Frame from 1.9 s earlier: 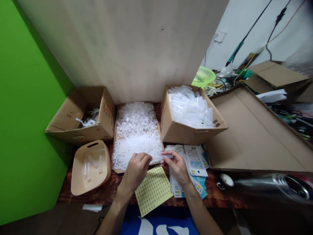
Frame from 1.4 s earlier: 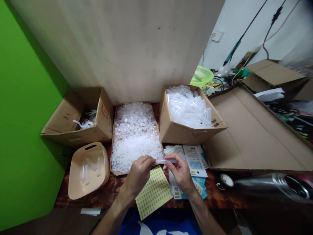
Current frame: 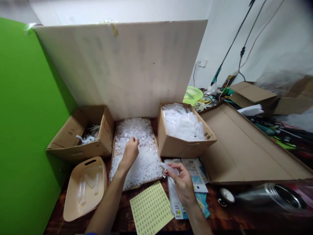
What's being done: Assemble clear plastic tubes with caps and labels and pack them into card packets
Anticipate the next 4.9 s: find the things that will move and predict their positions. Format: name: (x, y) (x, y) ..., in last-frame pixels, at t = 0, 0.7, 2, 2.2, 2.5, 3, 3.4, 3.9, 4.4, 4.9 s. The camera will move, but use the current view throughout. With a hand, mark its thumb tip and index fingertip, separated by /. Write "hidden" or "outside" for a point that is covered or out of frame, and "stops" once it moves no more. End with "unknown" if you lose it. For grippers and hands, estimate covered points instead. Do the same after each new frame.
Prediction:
yellow sticker sheet: (152, 209) (152, 209) (152, 209) (157, 211) (151, 211) (142, 194) (149, 182) (149, 177) stops
clear plastic tube: (170, 169) (160, 173) (158, 186) (166, 183) (179, 181) (171, 190) (171, 192) (166, 193) stops
small white plastic cap: (137, 140) (151, 172) (151, 184) (161, 181) hidden hidden hidden hidden hidden hidden
left hand: (138, 144)/(141, 144) (152, 172)/(150, 170) (152, 195)/(150, 183) (149, 205)/(145, 192) (141, 207)/(138, 192) (140, 193)/(138, 191) (149, 185)/(144, 177) (152, 188)/(156, 187) stops
right hand: (170, 170)/(172, 168) (160, 174)/(161, 175) (154, 185)/(157, 185) (162, 182)/(162, 182) (175, 178)/(175, 185) (169, 185)/(163, 187) (159, 189)/(157, 191) (156, 189)/(152, 191) stops

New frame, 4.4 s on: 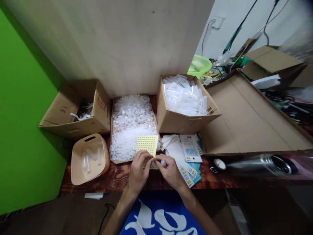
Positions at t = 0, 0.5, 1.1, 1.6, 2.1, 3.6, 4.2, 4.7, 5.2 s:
left hand: (150, 158)/(153, 159) (151, 158)/(153, 159) (151, 157)/(153, 159) (152, 156)/(154, 158) (152, 157)/(154, 160) (159, 159)/(159, 162) (160, 159)/(160, 163) stops
right hand: (155, 160)/(150, 161) (155, 160)/(151, 161) (156, 160)/(151, 160) (156, 159)/(152, 160) (156, 159)/(152, 159) (157, 159)/(156, 162) stops

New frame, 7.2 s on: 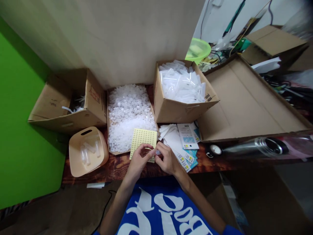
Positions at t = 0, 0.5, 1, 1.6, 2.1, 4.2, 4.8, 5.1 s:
left hand: (155, 151)/(152, 148) (158, 152)/(153, 148) (159, 152)/(154, 148) (162, 153)/(156, 150) (157, 150)/(153, 149) (133, 127)/(135, 124) (133, 125)/(135, 125) (128, 123)/(130, 122)
right hand: (156, 155)/(157, 157) (157, 154)/(157, 156) (157, 154)/(158, 157) (162, 152)/(161, 160) (160, 150)/(162, 159) (155, 110)/(140, 114) (170, 92)/(171, 99) (177, 80)/(176, 79)

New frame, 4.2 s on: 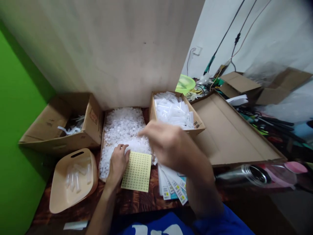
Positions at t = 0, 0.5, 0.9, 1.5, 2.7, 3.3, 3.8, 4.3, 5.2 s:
clear plastic tube: hidden hidden (174, 110) (136, 155) (148, 152) (144, 155) (145, 156) (144, 159) (145, 168)
small white plastic cap: hidden hidden hidden hidden (126, 132) (132, 148) (136, 154) (138, 160) (139, 168)
left hand: (128, 150)/(130, 146) (128, 148)/(130, 147) (123, 146)/(125, 145) (131, 154)/(131, 154) (130, 133)/(128, 132) (130, 148)/(129, 146) (135, 154)/(134, 151) (136, 157)/(137, 157) (136, 165)/(139, 174)
right hand: (150, 141)/(136, 144) (163, 119)/(164, 124) (168, 110)/(168, 109) (139, 159)/(133, 157) (143, 150)/(140, 145) (143, 157)/(142, 154) (143, 158)/(143, 156) (141, 162)/(140, 159) (143, 169)/(143, 167)

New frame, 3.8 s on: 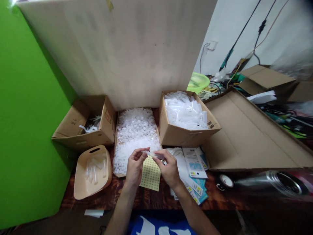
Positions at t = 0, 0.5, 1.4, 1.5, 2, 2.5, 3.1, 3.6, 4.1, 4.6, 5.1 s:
yellow sticker sheet: (150, 172) (150, 172) (150, 172) (150, 172) (150, 169) (149, 161) (147, 158) (149, 156) (149, 156) stops
clear plastic tube: (156, 155) (155, 158) (156, 167) (157, 167) (172, 158) (168, 168) stops
small white plastic cap: (147, 152) (149, 158) (149, 166) (151, 166) (166, 156) hidden hidden hidden hidden hidden hidden
left hand: (146, 152)/(145, 150) (147, 155)/(148, 155) (147, 163)/(150, 172) (149, 164)/(150, 174) (154, 176)/(157, 162) (150, 164)/(152, 157) (153, 167)/(156, 165) (153, 165)/(156, 166) stops
right hand: (154, 157)/(153, 154) (152, 160)/(151, 157) (154, 167)/(154, 166) (155, 167)/(154, 167) (167, 158)/(169, 156) (160, 168)/(158, 165) (157, 166)/(156, 168) stops

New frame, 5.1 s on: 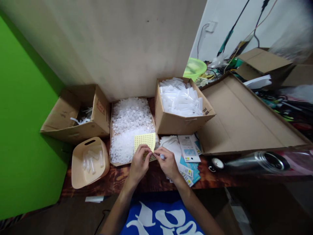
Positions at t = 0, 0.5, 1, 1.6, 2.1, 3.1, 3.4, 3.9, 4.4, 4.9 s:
yellow sticker sheet: (145, 146) (145, 146) (145, 146) (143, 153) stops
clear plastic tube: (162, 157) (162, 157) (163, 157) (160, 155) (159, 156) (160, 156) (162, 157) (166, 157) (148, 156) (86, 162)
left hand: (150, 152)/(152, 154) (150, 152)/(152, 155) (151, 152)/(153, 154) (153, 152)/(153, 155) (156, 153)/(157, 156) (157, 154)/(154, 151) (151, 152)/(150, 151) (151, 163)/(152, 164) (147, 161)/(145, 163) (90, 152)/(92, 152)
right hand: (153, 154)/(150, 154) (153, 153)/(151, 154) (154, 154)/(151, 155) (154, 152)/(153, 151) (157, 154)/(153, 153) (159, 155)/(153, 154) (158, 155)/(156, 158) (166, 151)/(168, 160) (150, 143)/(144, 150) (182, 108)/(180, 107)

